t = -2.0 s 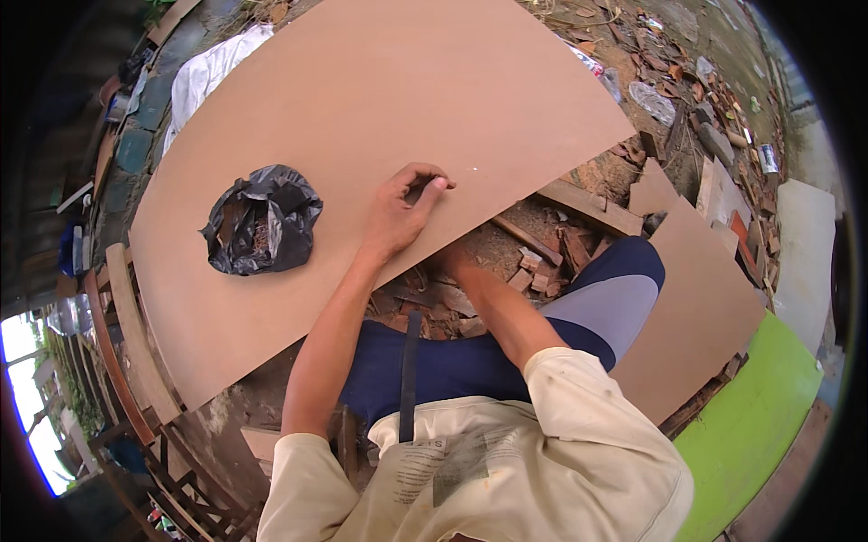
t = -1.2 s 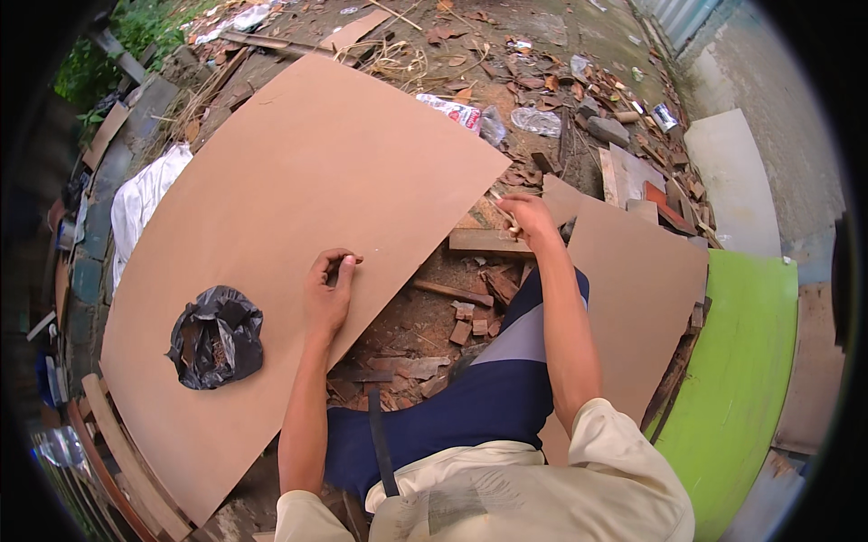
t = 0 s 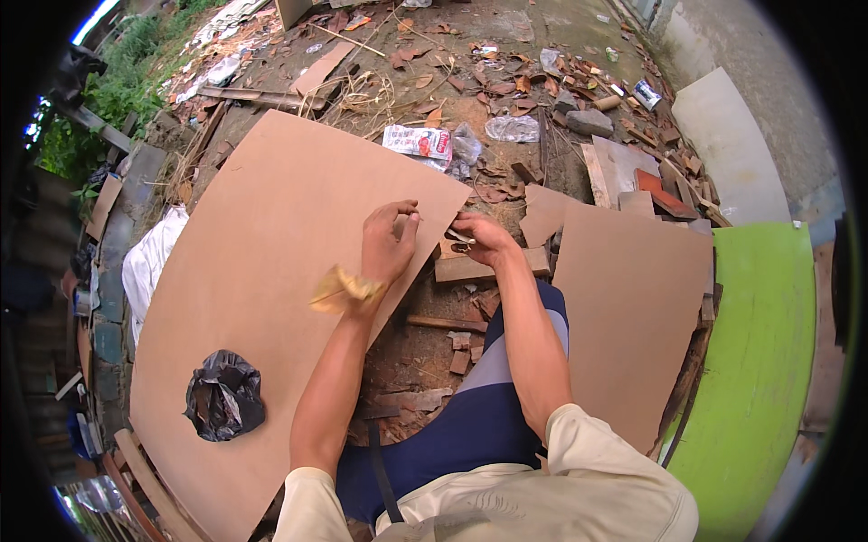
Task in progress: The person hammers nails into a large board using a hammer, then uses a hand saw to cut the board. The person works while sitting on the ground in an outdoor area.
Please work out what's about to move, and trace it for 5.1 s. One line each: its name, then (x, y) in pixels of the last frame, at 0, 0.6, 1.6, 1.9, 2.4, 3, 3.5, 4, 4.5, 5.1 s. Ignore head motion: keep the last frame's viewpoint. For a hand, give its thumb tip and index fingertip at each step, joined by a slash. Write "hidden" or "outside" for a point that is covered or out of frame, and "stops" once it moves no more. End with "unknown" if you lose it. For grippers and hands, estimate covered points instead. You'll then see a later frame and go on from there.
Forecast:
small pale forked wooden stick: (460, 237) (462, 237) (470, 230) (472, 234) (471, 230) (478, 227) (453, 228) (445, 223) stops
left hand: (412, 216)/(413, 211) (412, 213)/(411, 209) (416, 212)/(417, 208) (418, 212)/(418, 208) (418, 212)/(419, 206) (417, 210)/(417, 206) (406, 204)/(404, 202) (394, 205)/(392, 200) (412, 204)/(413, 196) (414, 203)/(414, 190)
right hand: (451, 224)/(440, 219) (456, 220)/(445, 217) (462, 223)/(462, 223) (465, 228)/(464, 228) (463, 222)/(466, 224) (479, 222)/(480, 226) (465, 229)/(466, 232) (457, 225)/(459, 228) (454, 223)/(457, 226) (458, 220)/(462, 218)

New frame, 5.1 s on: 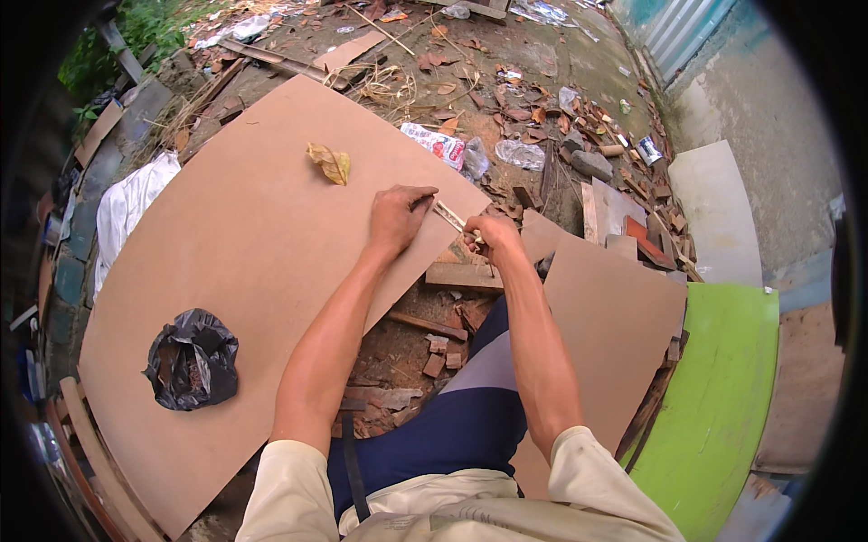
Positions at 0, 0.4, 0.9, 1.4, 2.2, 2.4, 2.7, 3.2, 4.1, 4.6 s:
claw hammer with wooden handle: (425, 325) (425, 325) (425, 325) (425, 325) (425, 325) (425, 325) (425, 325) (425, 325) (425, 325) (407, 321)
small pale forked wooden stick: (456, 222) (456, 221) (456, 223) (455, 223) (451, 228) (443, 236) (439, 237) (440, 237) (448, 272) (385, 369)
left hand: (432, 199)/(434, 187) (429, 200)/(426, 189) (420, 202)/(420, 196) (410, 207)/(409, 202) stops
right hand: (466, 225)/(470, 224) (465, 226)/(468, 228) (463, 228)/(464, 232) (461, 227)/(462, 232) (461, 232)/(464, 228) (453, 241)/(455, 242) (451, 239)/(452, 242) (451, 239)/(451, 242) (458, 273)/(459, 275) (427, 327)/(428, 315)

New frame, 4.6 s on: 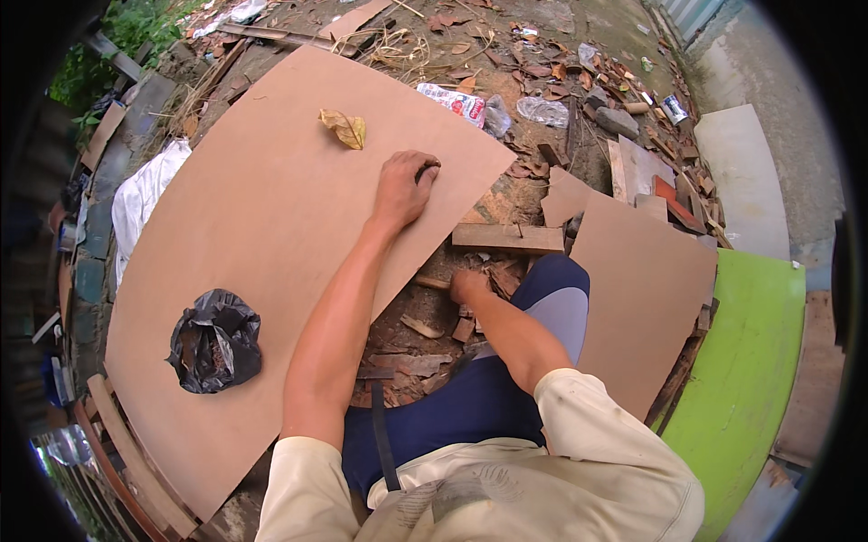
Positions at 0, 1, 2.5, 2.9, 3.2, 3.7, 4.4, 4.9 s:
claw hammer with wooden handle: (437, 283) (492, 255) (478, 173) (478, 175) (476, 178) (474, 171) (477, 188) (526, 165)
right hand: (457, 289)/(458, 277) (521, 277)/(539, 268) (484, 204)/(499, 203) (486, 207)/(501, 205) (487, 205)/(500, 200) (484, 202)/(499, 200) (487, 207)/(498, 209) (507, 199)/(515, 212)

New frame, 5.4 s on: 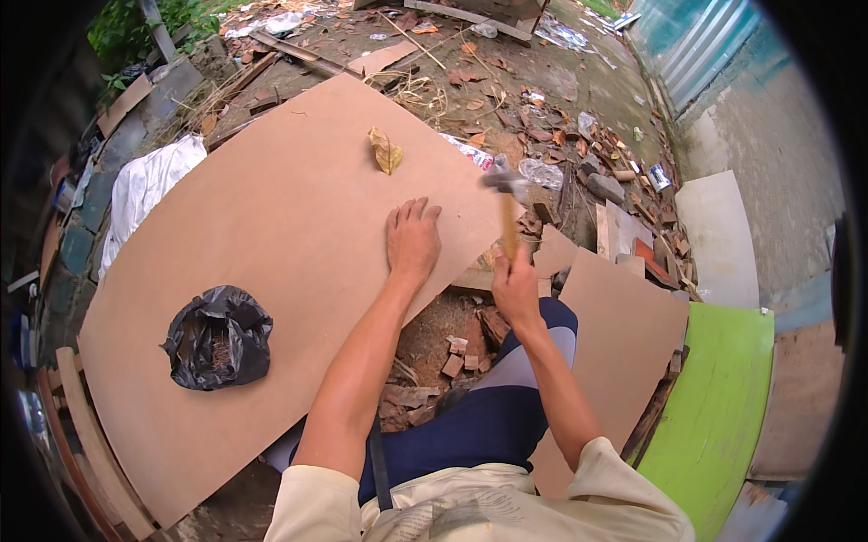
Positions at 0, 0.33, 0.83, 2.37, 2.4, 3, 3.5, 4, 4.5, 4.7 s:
claw hammer with wooden handle: (509, 221) (481, 233) (478, 226) (475, 219) (472, 217) (223, 322) (260, 290) (264, 295) (270, 298) (309, 283)
left hand: (428, 223)/(433, 209) (421, 222)/(426, 203) (398, 219)/(399, 200) (356, 347)/(341, 323) (337, 343)/(323, 323) (224, 348)/(219, 332) (225, 335)/(227, 327) (231, 336)/(228, 337) (212, 329)/(207, 321) (211, 334)/(208, 326)
right hand: (493, 254)/(505, 261) (489, 250)/(501, 256) (484, 247)/(498, 253) (472, 240)/(484, 245) (469, 238)/(481, 243) (243, 346)/(246, 339) (267, 326)/(273, 321) (267, 330)/(271, 325) (275, 333)/(280, 327) (320, 314)/(325, 305)

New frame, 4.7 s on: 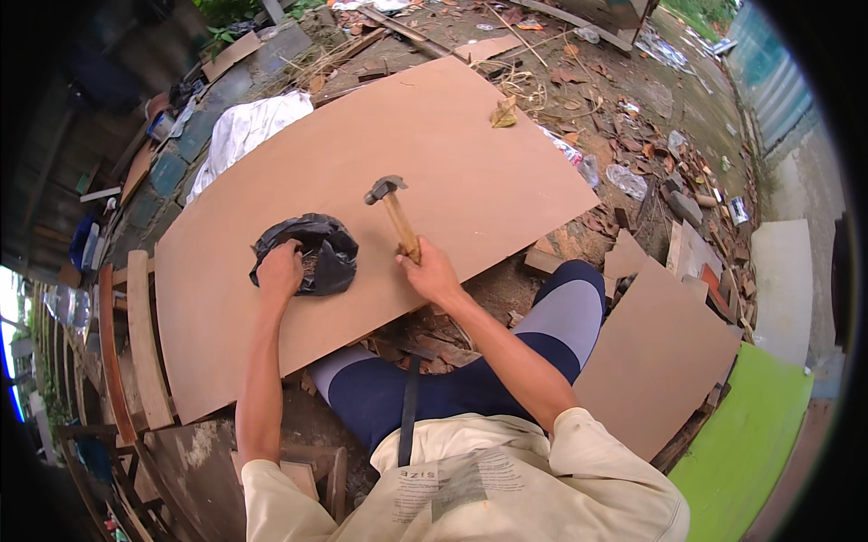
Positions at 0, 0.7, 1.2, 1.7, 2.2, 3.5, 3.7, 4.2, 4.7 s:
claw hammer with wooden handle: (401, 225) (556, 173) (571, 177) (574, 178) (575, 178) (580, 197) (585, 195) (596, 182) (577, 200)
small metal nail: hidden (504, 199) (539, 175) (554, 185) stops
left hand: (300, 251)/(299, 245) (488, 201)/(483, 203) (532, 177)/(531, 177) (541, 188)/(540, 185) (541, 188)/(540, 185) (547, 191)/(547, 188) (547, 192)/(547, 189) (542, 211)/(531, 181) (543, 212)/(528, 180)
right hand: (405, 254)/(412, 248) (551, 202)/(560, 198) (558, 202)/(562, 197) (561, 202)/(566, 201) (561, 201)/(567, 201) (578, 222)/(589, 228) (578, 223)/(589, 230) (583, 208)/(594, 216) (577, 220)/(587, 228)

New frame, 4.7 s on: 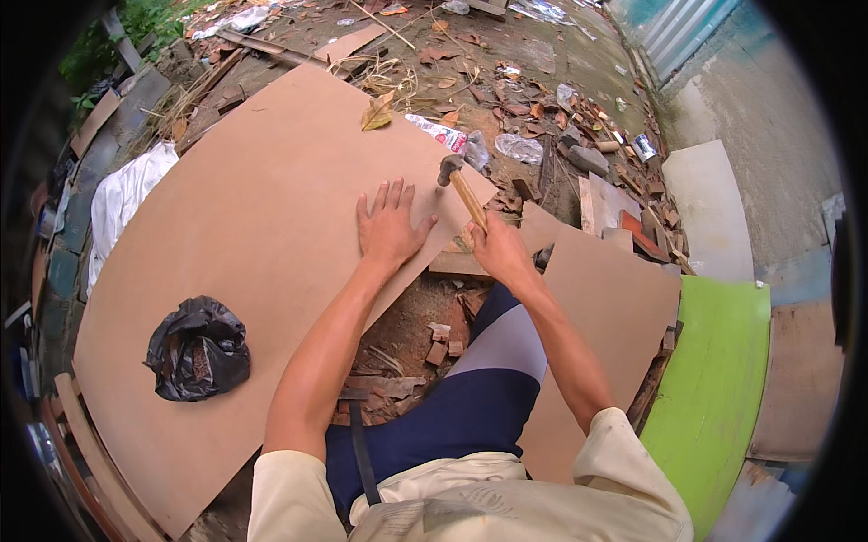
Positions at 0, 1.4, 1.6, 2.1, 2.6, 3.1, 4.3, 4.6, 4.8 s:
claw hammer with wooden handle: (467, 196) (505, 194) (491, 194) (479, 185) (478, 185) (468, 189) (270, 226) (275, 223) (274, 219)
left hand: (431, 217)/(407, 186) (447, 254)/(423, 191) (437, 256)/(418, 193) (432, 257)/(420, 199) (431, 271)/(418, 217) (328, 270)/(290, 238) (271, 257)/(235, 236) (272, 253)/(236, 234) (278, 257)/(249, 239)
right hand: (472, 219)/(486, 224) (475, 198)/(481, 206) (458, 202)/(468, 203) (447, 210)/(458, 202) (451, 208)/(459, 207) (455, 219)/(469, 212) (288, 250)/(288, 215) (288, 251)/(288, 212) (285, 253)/(287, 208)

